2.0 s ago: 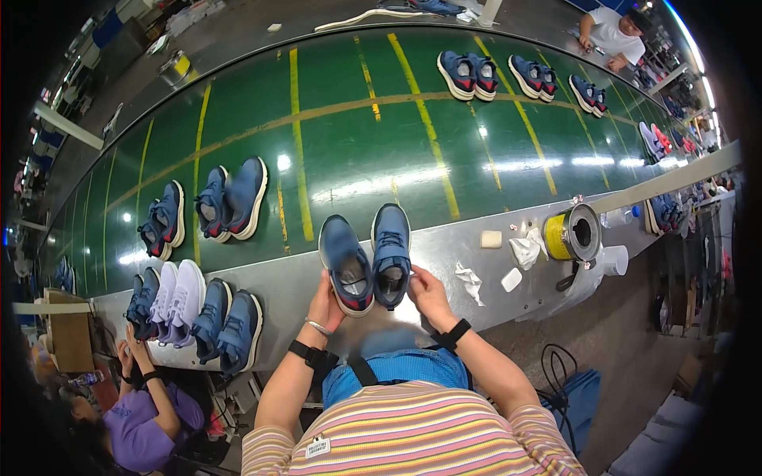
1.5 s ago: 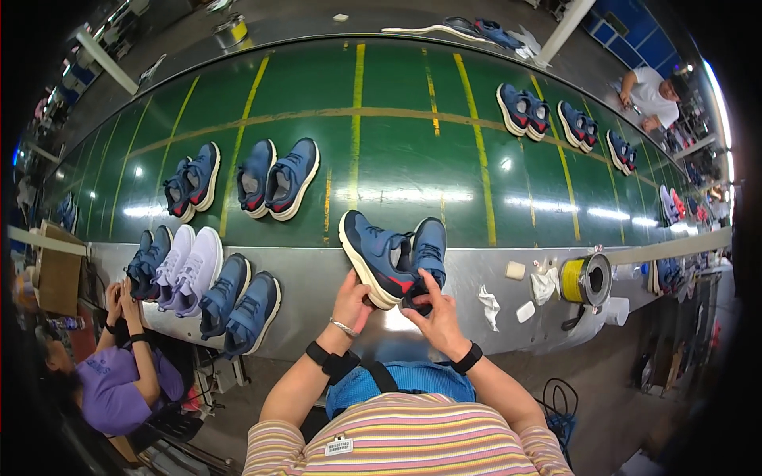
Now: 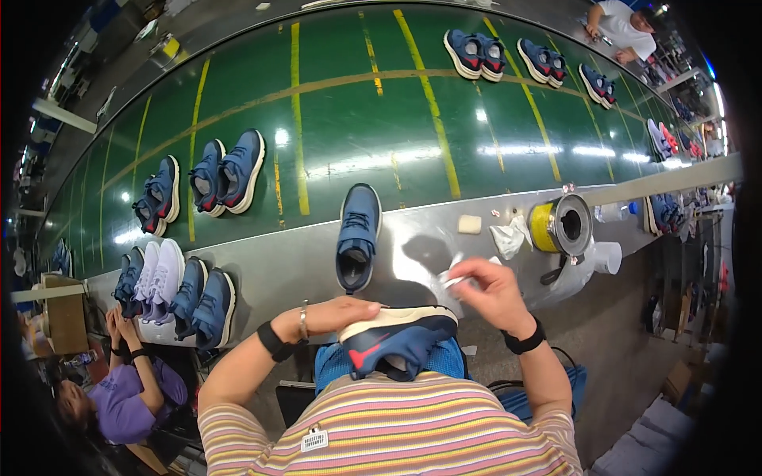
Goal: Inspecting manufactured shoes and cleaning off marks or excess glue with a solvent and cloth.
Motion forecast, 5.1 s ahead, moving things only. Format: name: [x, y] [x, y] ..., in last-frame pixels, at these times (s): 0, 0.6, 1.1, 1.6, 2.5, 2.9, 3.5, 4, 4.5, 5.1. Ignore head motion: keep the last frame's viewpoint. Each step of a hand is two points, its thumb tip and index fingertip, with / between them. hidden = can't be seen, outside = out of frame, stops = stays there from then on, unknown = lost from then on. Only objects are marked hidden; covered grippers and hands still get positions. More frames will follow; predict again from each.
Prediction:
blue sneaker with red heel: [399, 340] [403, 358] [403, 364] [401, 364] [398, 353] [397, 342] [446, 318] [480, 297] [486, 293] [474, 293]
small white cloth: [454, 275] [405, 332] [410, 336] [408, 334] [418, 326] [425, 303] [578, 257] [637, 224] [629, 221] [631, 228]
left hand: [376, 307]/[387, 310] [397, 309]/[399, 332] [394, 325]/[391, 342] [388, 322]/[390, 342] [376, 318]/[381, 340] [365, 312]/[378, 327] [405, 294]/[417, 306] [434, 261]/[431, 273] [443, 252]/[436, 264] [424, 260]/[416, 270]
right hand: [455, 284]/[451, 276] [408, 334]/[404, 327] [408, 342]/[405, 334] [404, 344]/[405, 336] [413, 335]/[416, 327] [420, 307]/[421, 303] [573, 252]/[572, 249] [636, 218]/[635, 221] [634, 211]/[636, 213] [635, 218]/[634, 211]

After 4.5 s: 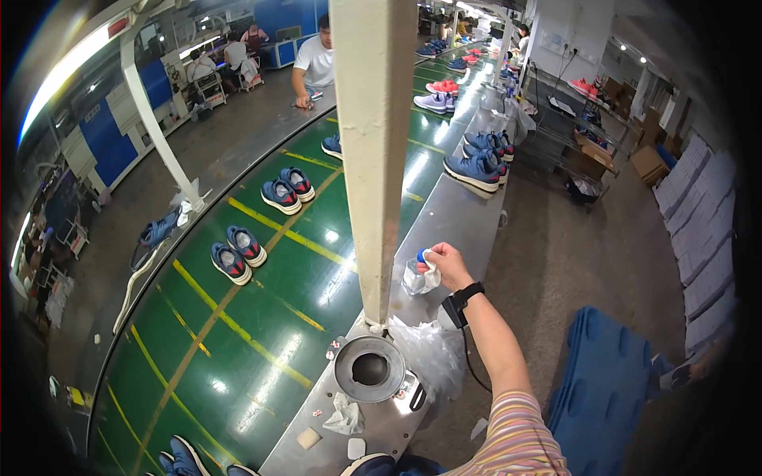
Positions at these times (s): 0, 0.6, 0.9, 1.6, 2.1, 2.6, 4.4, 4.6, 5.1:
blue sneaker with red heel: [371, 466] [370, 467] [377, 457] outside outside outside outside stops
small white cloth: [430, 271] [434, 282] [454, 253] [431, 281] [438, 268] [435, 342] outside stops
clear plastic bottle with blue cap: [418, 274] [422, 273] [460, 196] [428, 243] [426, 275] [439, 251] stops
right hand: [425, 254]/[430, 251] [427, 267]/[424, 257] [452, 255]/[448, 232] [423, 257]/[420, 243] [428, 258]/[431, 248] [432, 336]/[425, 330] outside stops

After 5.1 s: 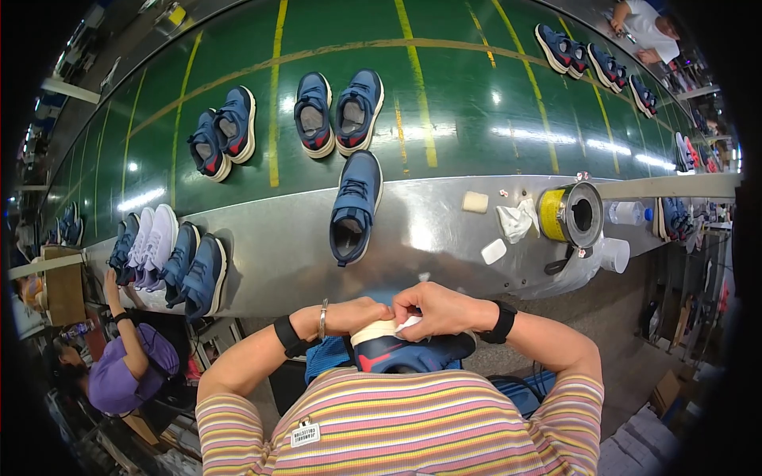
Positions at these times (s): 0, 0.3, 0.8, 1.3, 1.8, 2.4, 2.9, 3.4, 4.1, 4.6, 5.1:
blue sneaker with red heel: [410, 351] [405, 351] [394, 347] [377, 341] [370, 350] [359, 354] [358, 357] [292, 271] [287, 224] [282, 219] outside
blue sneaker with red heel: [355, 206] [355, 206] [355, 206] [355, 206] [355, 206] [355, 206] [355, 206] [355, 206] [355, 206] [358, 188] outside
blue sneaker with red heel: [314, 114] [314, 114] [314, 114] [314, 114] [314, 114] [314, 114] [314, 114] [314, 114] [314, 114] [314, 114] [354, 86]
blue sneaker with red heel: [358, 112] [358, 112] [358, 112] [358, 112] [358, 112] [358, 112] [358, 112] [358, 112] [358, 112] [358, 112] [399, 88]
small white cloth: [408, 322] [399, 323] [399, 322] [392, 313] [381, 323] [372, 333] [353, 333] [434, 238] [386, 234] stops
left hand: [392, 316]/[386, 335] [387, 317]/[383, 335] [381, 310]/[379, 332] [366, 303]/[378, 317] [364, 316]/[368, 330] [360, 318]/[363, 336] [355, 317]/[364, 329] [261, 276]/[288, 263] [283, 251]/[300, 247] [299, 253]/[308, 256] [382, 169]/[396, 138]
right hand: [402, 335]/[409, 327] [394, 334]/[404, 328] [392, 334]/[402, 328] [386, 324]/[392, 318] [376, 335]/[377, 323] [374, 339]/[366, 331] [359, 340]/[355, 329] [424, 230]/[421, 225] [335, 287]/[325, 255] [368, 250]/[350, 223] [436, 29]/[430, 23]

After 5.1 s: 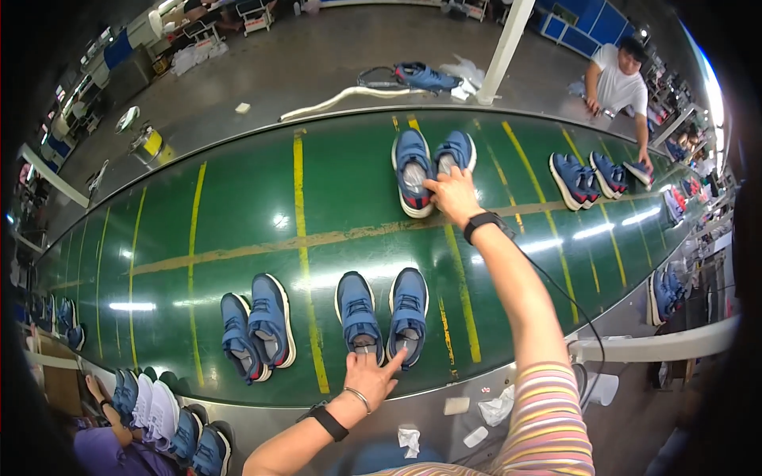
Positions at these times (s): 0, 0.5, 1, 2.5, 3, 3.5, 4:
blue sneaker with red heel: [413, 173] [400, 209] stops
blue sneaker with red heel: [454, 156] [441, 202] stops
blue sneaker with red heel: [358, 317] [298, 392] [297, 439] [298, 443] [287, 447] [296, 447] [291, 452]
blue sneaker with red heel: [407, 315] [341, 398] [335, 440] [354, 450] [338, 452] [346, 453] [347, 454]
left hand: [391, 380]/[403, 351] [343, 449]/[341, 438] [305, 455]/[288, 434] [293, 449]/[298, 434] [296, 461]/[271, 433] [278, 440]/[290, 431] [263, 439]/[283, 438]
right hand: [436, 201]/[429, 193] [395, 411]/[397, 387] [360, 453]/[365, 426] [369, 454]/[362, 440] [356, 464]/[368, 440] [364, 444]/[362, 427] [372, 438]/[361, 430]

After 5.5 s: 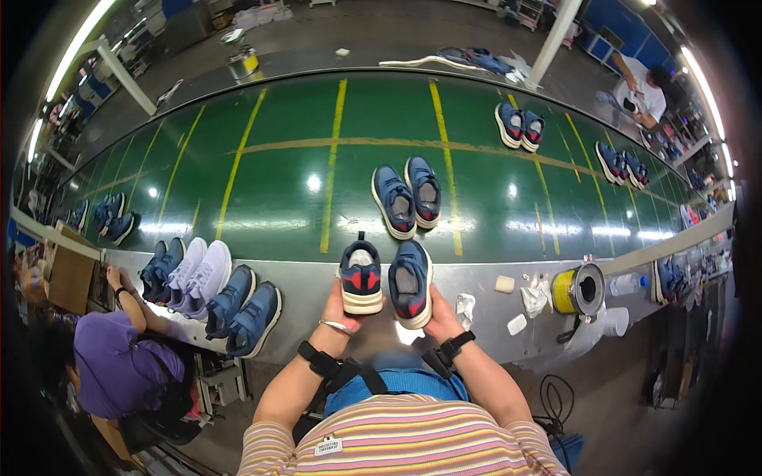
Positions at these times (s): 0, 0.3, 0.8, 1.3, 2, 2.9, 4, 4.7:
blue sneaker with red heel: [361, 276] [355, 276] [352, 274] [355, 296] [355, 296] [367, 290] [457, 117] [457, 117]
blue sneaker with red heel: [411, 284] [410, 287] [410, 287] [410, 287] [402, 290] [415, 286] [479, 116] [479, 116]
blue sneaker with red heel: [393, 202] [393, 202] [393, 202] [393, 202] [393, 202] [393, 202] [448, 147] [371, 277]
blue sneaker with red heel: [423, 192] [423, 192] [423, 192] [423, 192] [423, 192] [423, 192] [452, 198] [398, 304]
small white cloth: [466, 309] [466, 309] [449, 314] [430, 347] hidden [456, 306] [456, 306] [494, 291]
left hand: [341, 276]/[365, 272] [338, 276]/[358, 272] [336, 277]/[356, 272] [342, 309]/[336, 293] [394, 336]/[393, 325] [354, 313]/[343, 298] [430, 260]/[434, 246] [363, 355]/[360, 335]
right hand: [431, 282]/[413, 280] [435, 306]/[440, 294] [458, 307]/[458, 303] [439, 336]/[438, 331] [423, 261]/[421, 259] [378, 346]/[372, 325] [472, 180]/[474, 170] [478, 313]/[484, 291]

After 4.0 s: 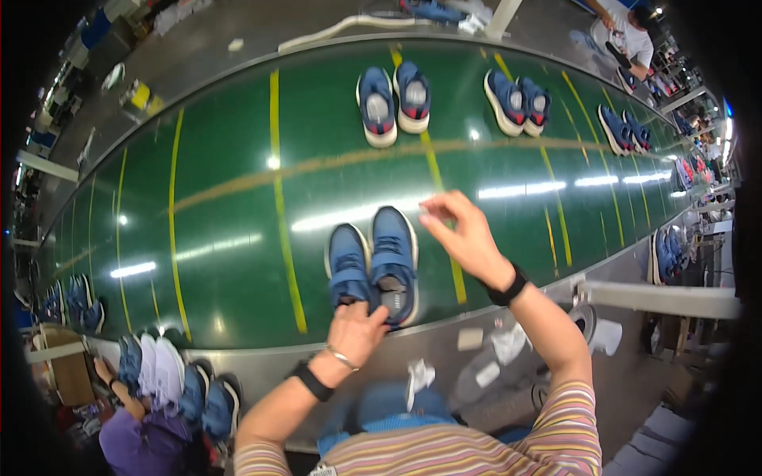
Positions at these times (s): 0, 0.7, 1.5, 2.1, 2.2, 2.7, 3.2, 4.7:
blue sneaker with red heel: [349, 270] [315, 376] [332, 360] [325, 356] [322, 358] [331, 354] [323, 360] [312, 337]
blue sneaker with red heel: [394, 264] [352, 382] [377, 387] [380, 383] [376, 388] [368, 382] [377, 387] [374, 367]
small white cloth: [419, 380] [464, 355] [472, 349] stops
left hand: [381, 329]/[383, 314] [330, 432]/[320, 418] [319, 395]/[324, 380] [309, 392]/[308, 372] [305, 398]/[296, 370] [312, 381]/[303, 360] [287, 372]/[307, 372] [291, 367]/[313, 356]
right hand: [422, 228]/[425, 207] [447, 377]/[451, 355] [393, 400]/[385, 383] [395, 395]/[391, 377] [392, 397]/[396, 370] [389, 383]/[394, 358] [404, 368]/[388, 361] [395, 357]/[371, 352]

